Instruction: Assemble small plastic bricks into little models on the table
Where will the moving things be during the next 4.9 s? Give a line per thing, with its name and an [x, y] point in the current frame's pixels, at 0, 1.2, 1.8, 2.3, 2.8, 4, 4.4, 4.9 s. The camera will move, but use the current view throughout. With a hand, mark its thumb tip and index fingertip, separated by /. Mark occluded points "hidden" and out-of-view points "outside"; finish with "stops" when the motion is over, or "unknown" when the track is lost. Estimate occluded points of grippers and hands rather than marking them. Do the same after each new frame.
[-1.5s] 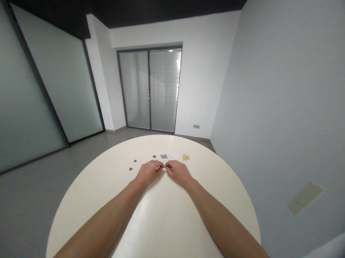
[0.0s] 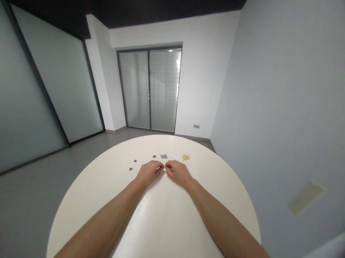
small dark plastic brick: [131, 169] [131, 169] [131, 169] [131, 169] hidden [161, 168] [162, 168] [163, 166]
left hand: [161, 168]/[163, 168] [160, 169]/[162, 171] [160, 169]/[162, 171] [160, 169]/[162, 171] [142, 163]/[142, 159] [158, 170]/[165, 167] [161, 169]/[163, 164] [163, 167]/[162, 162]
right hand: [167, 168]/[166, 168] [168, 161]/[167, 161] [165, 155]/[165, 156] [165, 156]/[165, 156] [169, 163]/[168, 164] [165, 169]/[163, 170] [164, 169]/[162, 169] [164, 167]/[163, 167]

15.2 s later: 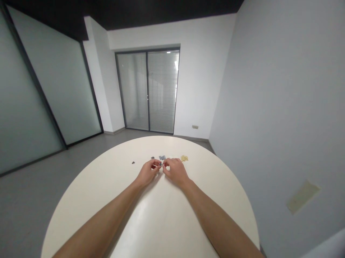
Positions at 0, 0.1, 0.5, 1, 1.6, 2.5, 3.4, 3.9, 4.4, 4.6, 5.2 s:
small dark plastic brick: [162, 165] [162, 165] [162, 165] [162, 165] [162, 165] [162, 165] [162, 165] [162, 165] [159, 165] [155, 164] [151, 166]
left hand: [162, 167]/[162, 165] [162, 167]/[162, 165] [162, 167]/[162, 165] [162, 168]/[163, 166] [162, 167]/[164, 165] [161, 166]/[164, 166] [162, 166]/[164, 166] [161, 167]/[164, 166] [158, 166]/[160, 164] [154, 167]/[156, 165] [149, 167]/[151, 164]

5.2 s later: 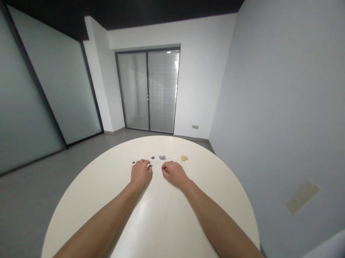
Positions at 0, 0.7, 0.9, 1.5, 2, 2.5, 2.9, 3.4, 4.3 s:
small dark plastic brick: [151, 166] [151, 162] [151, 162] [151, 159] stops
small dark plastic brick: [133, 163] [133, 163] [133, 163] [133, 163] hidden hidden hidden [159, 167] [161, 167]
left hand: [149, 167]/[150, 164] [150, 169]/[153, 159] [151, 170]/[153, 158] [149, 168]/[150, 157] [145, 164]/[144, 157] [146, 168]/[145, 166] [146, 169]/[148, 170] [155, 170]/[158, 167] [158, 169]/[160, 168]

